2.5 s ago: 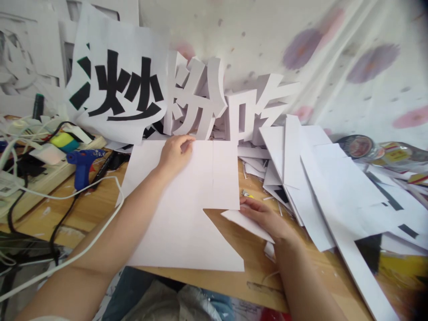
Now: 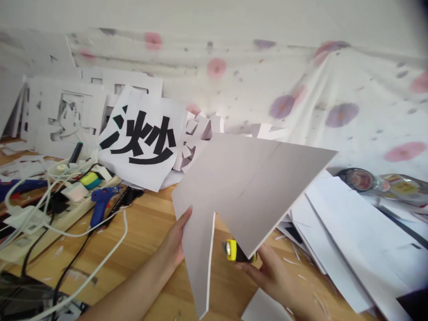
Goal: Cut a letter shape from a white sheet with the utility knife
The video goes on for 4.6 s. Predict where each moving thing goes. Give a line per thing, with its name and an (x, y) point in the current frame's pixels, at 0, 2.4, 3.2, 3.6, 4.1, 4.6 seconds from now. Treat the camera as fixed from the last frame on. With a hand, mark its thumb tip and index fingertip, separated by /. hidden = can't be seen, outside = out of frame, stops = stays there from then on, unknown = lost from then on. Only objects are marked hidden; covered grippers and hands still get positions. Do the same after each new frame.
large notched white foam sheet: (234, 183) (242, 193) (189, 217) (181, 245) (166, 241) (171, 237)
yellow and black utility knife: (241, 251) (240, 255) (270, 250) (261, 249) (239, 235) (275, 292)
left hand: (193, 208)/(201, 210) (195, 209)/(197, 203) (168, 231)/(164, 222) (156, 255)/(144, 242) (179, 265)/(179, 237) (190, 262)/(195, 230)
right hand: (242, 258)/(235, 239) (236, 259)/(228, 242) (260, 248)/(257, 243) (255, 249)/(251, 242) (232, 236)/(230, 238) (263, 297)/(269, 310)

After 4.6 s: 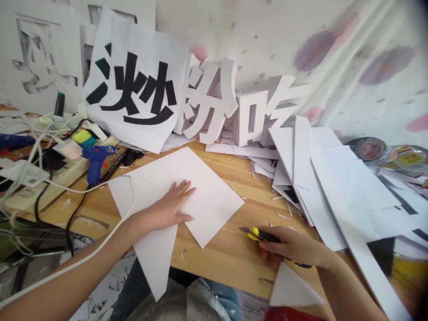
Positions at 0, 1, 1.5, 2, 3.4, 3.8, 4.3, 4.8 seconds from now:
large notched white foam sheet: (174, 194) (182, 190) (182, 190) hidden (182, 190) hidden hidden hidden
yellow and black utility knife: (269, 237) (225, 215) (224, 215) (225, 216) (220, 212) (220, 213) (223, 216) (224, 218)
left hand: (192, 215)/(197, 190) (210, 190)/(207, 173) (209, 190)/(207, 173) unknown
right hand: (258, 240)/(261, 249) (222, 217)/(226, 219) (221, 218)/(226, 220) (221, 218)/(225, 220) (221, 218)/(226, 221) (222, 220)/(228, 223) (227, 223)/(230, 225) (229, 225)/(231, 228)

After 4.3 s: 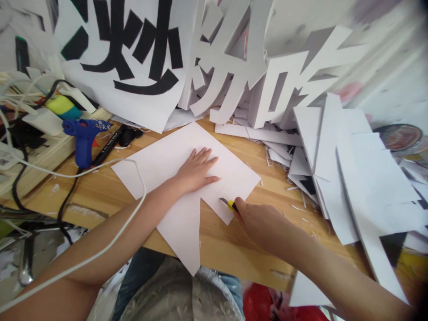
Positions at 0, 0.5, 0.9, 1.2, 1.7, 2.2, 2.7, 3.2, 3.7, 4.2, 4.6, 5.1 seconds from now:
yellow and black utility knife: (235, 206) (236, 209) (238, 210) (239, 213) (243, 216) (248, 222) (253, 229) (269, 233) (239, 208) stops
right hand: (239, 215)/(242, 217) (242, 216)/(243, 220) (250, 221)/(244, 219) (253, 223)/(246, 222) (250, 225)/(249, 225) unknown

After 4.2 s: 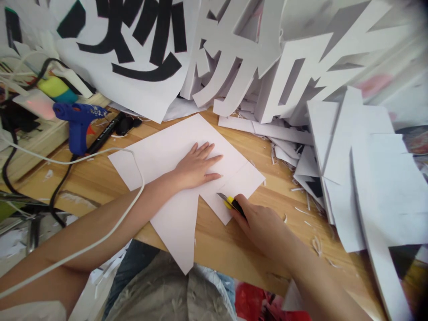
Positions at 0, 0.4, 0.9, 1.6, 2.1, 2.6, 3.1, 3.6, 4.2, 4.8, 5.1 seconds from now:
yellow and black utility knife: (237, 206) (236, 207) (236, 207) (233, 206) (236, 210) (245, 220) (253, 230) (237, 207) (232, 205) (241, 216) (251, 228)
right hand: (233, 209)/(237, 210) (233, 210)/(237, 212) (232, 209)/(236, 211) (235, 213)/(240, 214) (239, 218)/(243, 218) (248, 226)/(250, 227) (254, 234)/(258, 235) (233, 209)/(240, 211) (230, 208)/(236, 210) (241, 222)/(247, 223) (251, 232)/(256, 235)

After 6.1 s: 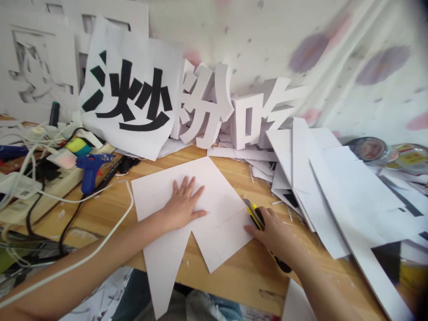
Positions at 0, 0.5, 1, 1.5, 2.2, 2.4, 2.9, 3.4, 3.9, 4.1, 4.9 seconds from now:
large notched white foam sheet: (189, 212) (199, 202) (197, 205) (196, 205) (196, 205) (196, 205) (196, 204) hidden hidden hidden hidden
yellow and black utility knife: (263, 227) (261, 252) (216, 231) (210, 229) (206, 228) (205, 228) (208, 229) (213, 231) (215, 232) (217, 233) hidden
left hand: (208, 213)/(206, 189) (202, 202)/(211, 187) (206, 200)/(205, 185) (205, 200)/(206, 184) (205, 200)/(206, 184) (206, 202)/(206, 184) (207, 205)/(206, 185) unknown
right hand: (250, 222)/(254, 212) (246, 251)/(248, 247) (212, 234)/(219, 235) (206, 231)/(213, 231) (205, 230)/(212, 230) (205, 230)/(211, 229) (209, 231)/(215, 231) (215, 234)/(220, 234) (218, 234)/(223, 235) (218, 235)/(224, 235) unknown

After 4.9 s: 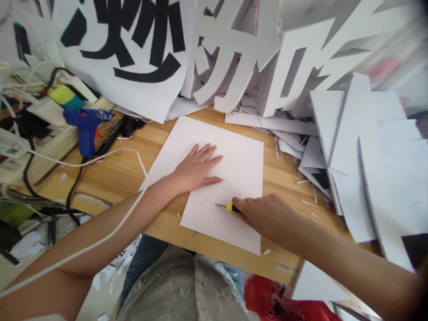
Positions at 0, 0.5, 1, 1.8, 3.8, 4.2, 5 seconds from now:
yellow and black utility knife: hidden hidden hidden (251, 215) (276, 224) (285, 228) (294, 208)

